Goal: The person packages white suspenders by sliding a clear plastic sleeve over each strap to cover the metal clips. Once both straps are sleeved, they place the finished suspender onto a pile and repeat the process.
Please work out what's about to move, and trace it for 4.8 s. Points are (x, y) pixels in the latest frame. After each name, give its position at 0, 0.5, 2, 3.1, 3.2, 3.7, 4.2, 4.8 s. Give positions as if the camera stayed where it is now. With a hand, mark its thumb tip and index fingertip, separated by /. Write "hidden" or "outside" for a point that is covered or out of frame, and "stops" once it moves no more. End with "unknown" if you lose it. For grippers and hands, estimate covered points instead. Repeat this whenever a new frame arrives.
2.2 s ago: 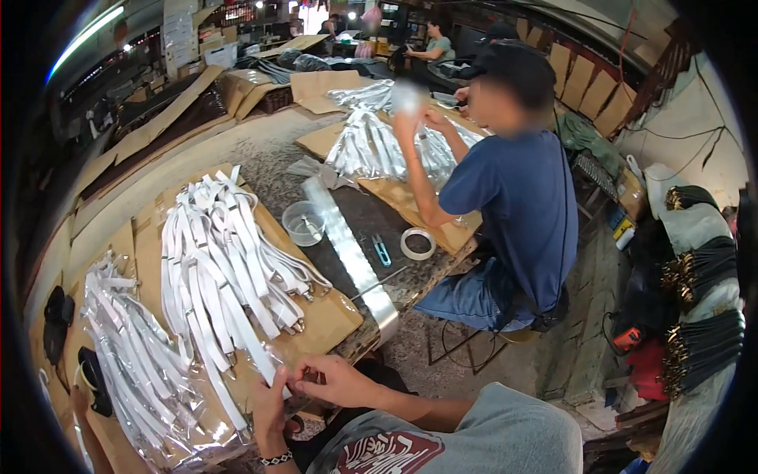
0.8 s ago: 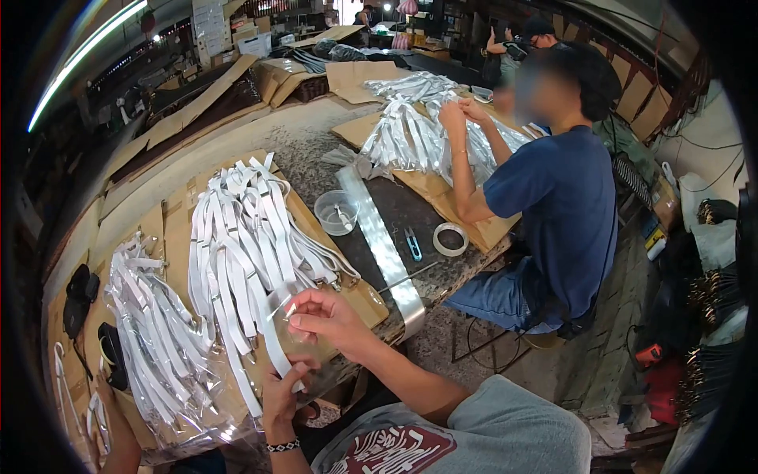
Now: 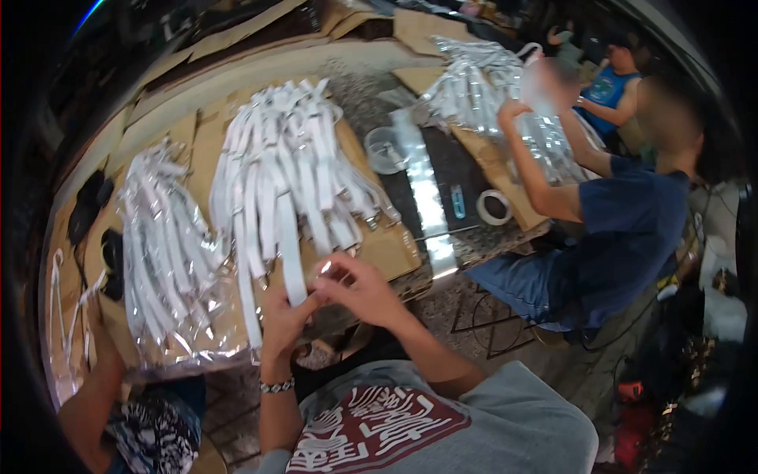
white suspender with metal clips: (282, 213) (287, 203) (260, 204) (268, 215) stops
clear plastic sleeve: (324, 277) (317, 305) (334, 308) (306, 330) stops
left hand: (320, 292)/(322, 290) (309, 280)/(313, 284) (261, 289)/(266, 264) (287, 283)/(291, 258) (289, 283)/(292, 258) (290, 286)/(293, 260) (291, 287)/(291, 259) (297, 292)/(294, 261)
right hand: (320, 285)/(321, 282) (319, 285)/(326, 289) (330, 287)/(335, 304) (309, 323)/(316, 319) stops

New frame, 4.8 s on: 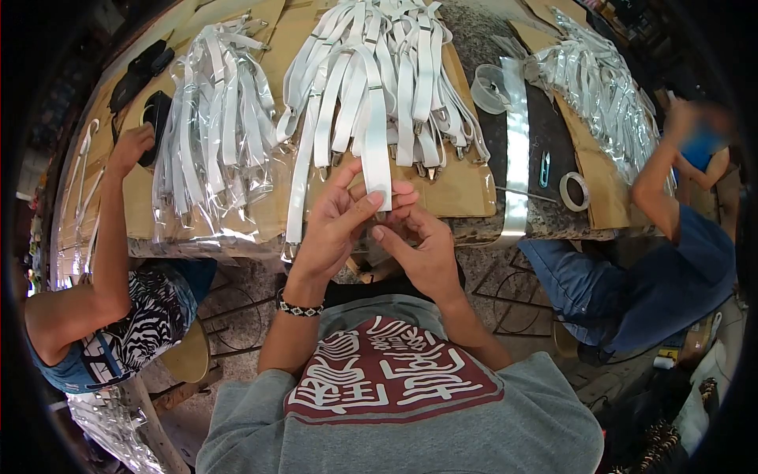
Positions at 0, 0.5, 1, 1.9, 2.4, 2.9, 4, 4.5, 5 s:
white suspender with metal clips: (377, 100) (371, 102) (373, 103) (371, 126) (368, 131) (335, 82) (397, 172) (380, 189) (335, 174)
clear plastic sleeve: (371, 243) (358, 248) (365, 244) (423, 287) (438, 286) (407, 270) (388, 237) (370, 234) (346, 219)
left hand: (379, 193)/(382, 158) (382, 191)/(379, 168) (391, 197)/(400, 195) (342, 79)/(329, 78) (334, 77)/(322, 77) outside (346, 154)/(362, 134) (327, 229)/(327, 182) (217, 274)/(165, 166)
right hand: (379, 232)/(384, 226) (385, 232)/(381, 232) (392, 226)/(386, 224) (432, 255)/(425, 255) (446, 271)/(441, 270) (406, 274)/(403, 269) (375, 237)/(369, 227) (341, 216)/(348, 205) (310, 209)/(300, 169)

